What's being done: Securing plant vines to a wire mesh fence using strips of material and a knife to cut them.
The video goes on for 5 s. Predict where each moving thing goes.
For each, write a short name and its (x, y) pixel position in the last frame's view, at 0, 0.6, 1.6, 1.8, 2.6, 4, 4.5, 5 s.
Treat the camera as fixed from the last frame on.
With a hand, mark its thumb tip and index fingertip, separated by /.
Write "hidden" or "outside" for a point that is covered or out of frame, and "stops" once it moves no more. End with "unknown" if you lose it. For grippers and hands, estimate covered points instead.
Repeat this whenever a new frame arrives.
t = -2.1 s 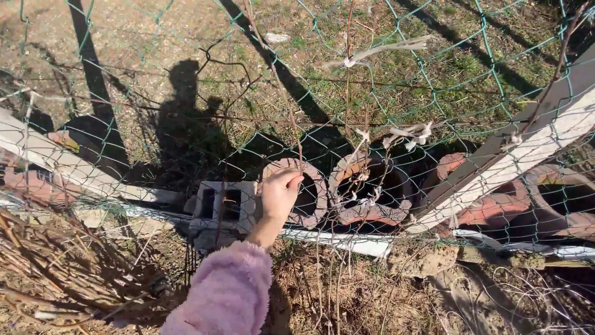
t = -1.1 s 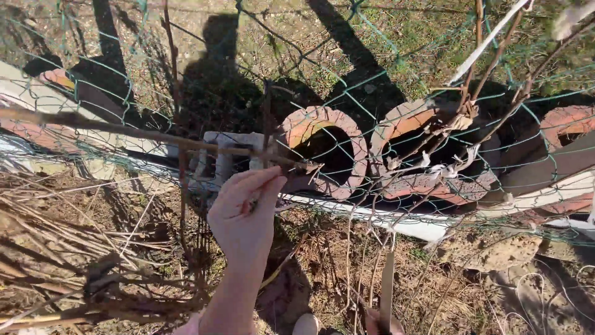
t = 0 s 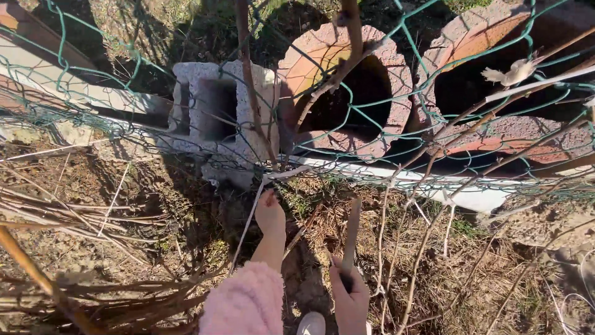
knife with dark handle: (351, 247) (325, 187) (332, 189) (331, 187) (324, 201) (292, 213) (281, 200) (265, 206)
thin white string: (330, 258) (298, 255) (307, 261) (309, 258) (308, 286) (291, 261) (275, 193) (290, 257)
left hand: (272, 198)/(274, 191) (276, 172)/(273, 183) (281, 191)/(278, 186) (269, 179)/(273, 177) (278, 207)/(278, 212) (282, 203)/(289, 210) (281, 205)/(289, 206) (284, 191)/(278, 193)
right hand: (332, 269)/(329, 258) (302, 191)/(303, 186) (293, 190)/(292, 190) (293, 190)/(292, 189) (295, 214)/(296, 210) (282, 207)/(283, 202) (278, 198)/(278, 194) (281, 218)/(280, 213)

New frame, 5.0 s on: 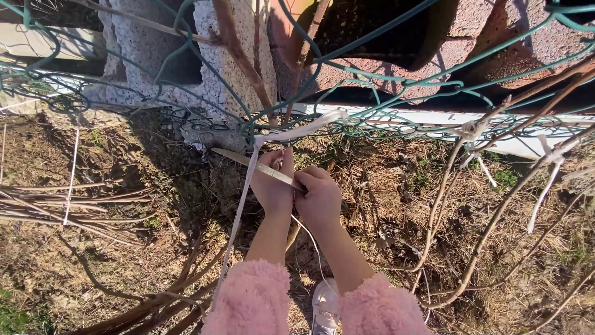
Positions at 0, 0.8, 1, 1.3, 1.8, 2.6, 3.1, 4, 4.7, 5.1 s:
knife with dark handle: (270, 172) (294, 170) (294, 170) (297, 167) (293, 155) (284, 165) (303, 170) (269, 166) (287, 163) (283, 169)
thin white string: (311, 237) (281, 153) (280, 155) (289, 155) (307, 224) (309, 223) (302, 243) (299, 241) (298, 238) (336, 234)
left hand: (294, 149)/(286, 152) (283, 162)/(288, 166) (283, 163)/(288, 166) (284, 161)/(289, 165) (278, 152)/(280, 160) (255, 134)/(257, 145) (283, 160)/(292, 162) (295, 168)/(287, 163) (289, 163)/(292, 166) (281, 167)/(284, 169)
right hand: (294, 186)/(291, 180) (284, 162)/(289, 150) (281, 163)/(284, 153) (281, 161)/(285, 158) (308, 143)/(307, 145) (312, 145)/(312, 143) (307, 176)/(302, 174) (305, 176)/(295, 171) (302, 176)/(295, 165) (286, 177)/(286, 161)

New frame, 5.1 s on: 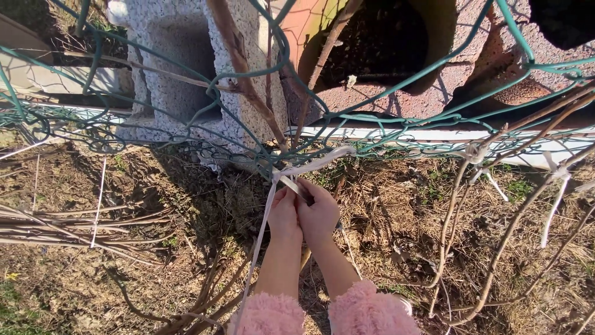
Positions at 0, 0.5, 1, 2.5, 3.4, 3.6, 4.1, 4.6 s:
knife with dark handle: (295, 188) (293, 185) (293, 183) (340, 245) (384, 326) (376, 304) (424, 321) (405, 328)
thin white string: (349, 249) (335, 237) hidden (367, 240) (339, 271) (340, 262) (329, 256) (362, 255)
left hand: (293, 185)/(296, 187) (292, 186)/(296, 185) (292, 185)/(298, 182) (306, 182)/(310, 181) (308, 184)/(314, 183) (308, 182)/(314, 181) (306, 183)/(315, 184) (305, 182)/(311, 188)
right hand: (298, 196)/(298, 180) (294, 188)/(299, 172) (293, 184)/(295, 176) (340, 260)/(333, 254) outside (350, 319)/(343, 300) outside outside/(414, 315)

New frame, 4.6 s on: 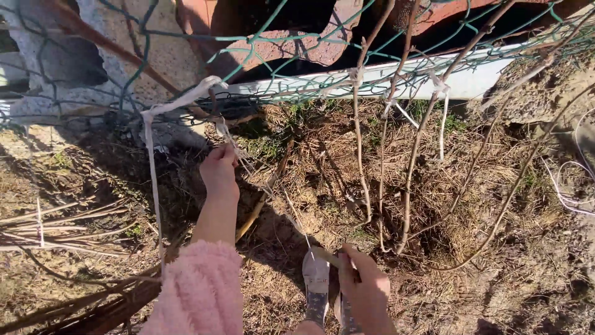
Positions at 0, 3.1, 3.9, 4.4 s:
knife with dark handle: (333, 260) (380, 287) (246, 131) (257, 130)
thin white string: (290, 205) (250, 250) (284, 180) (239, 202)
left hand: (230, 147)/(237, 151) (230, 141)/(230, 141) (226, 146)/(226, 142) (221, 146)/(220, 143)
right hand: (341, 264)/(341, 248) (339, 275)/(342, 263) (216, 146)/(225, 144) (226, 147)/(232, 136)

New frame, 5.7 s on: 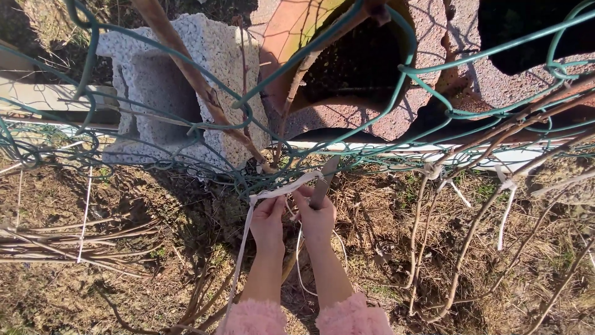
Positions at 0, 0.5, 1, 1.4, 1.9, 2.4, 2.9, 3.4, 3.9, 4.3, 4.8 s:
knife with dark handle: (324, 183) (291, 205) (301, 190) (321, 182) (305, 222) (364, 242) (340, 227) (350, 241) (346, 246) (341, 249) (327, 237)
thin white string: (298, 256) (284, 243) (304, 236) (302, 230) (302, 253) (309, 266) (302, 269) (304, 267) (300, 261) (294, 266) (289, 263)
left hand: (283, 197)/(284, 195) (282, 197)/(282, 194) (255, 182)/(261, 192) (252, 171)/(251, 178) (279, 183)/(293, 182) (280, 196)/(291, 202) (276, 205)/(281, 214) (275, 209)/(280, 218) (279, 214)/(277, 219) (275, 214)/(274, 221) (276, 211)/(282, 219)
right hand: (291, 194)/(299, 191) (286, 206)/(286, 202) (296, 194)/(298, 193) (308, 199)/(311, 206) (309, 237)/(308, 236) (327, 224)/(323, 220) (306, 216)/(297, 211) (315, 231)/(307, 218) (326, 240)/(316, 226) (312, 234)/(303, 222) (299, 225)/(293, 220)

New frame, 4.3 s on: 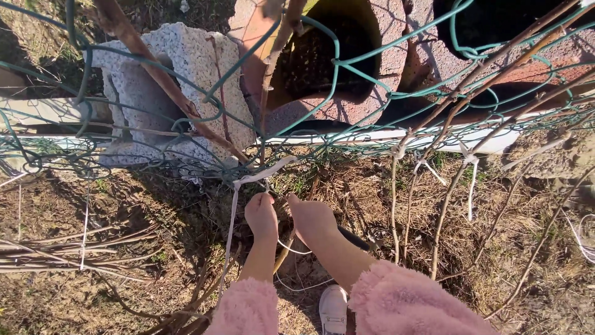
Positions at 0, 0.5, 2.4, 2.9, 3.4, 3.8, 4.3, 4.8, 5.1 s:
knife with dark handle: (337, 230) (323, 219) hidden hidden hidden (259, 69) outside outside outside
thin white string: (292, 250) (287, 248) hidden hidden hidden (203, 192) (215, 258) (216, 236) (216, 243)
right hand: (308, 218)/(298, 207) (295, 210)/(288, 206) unknown

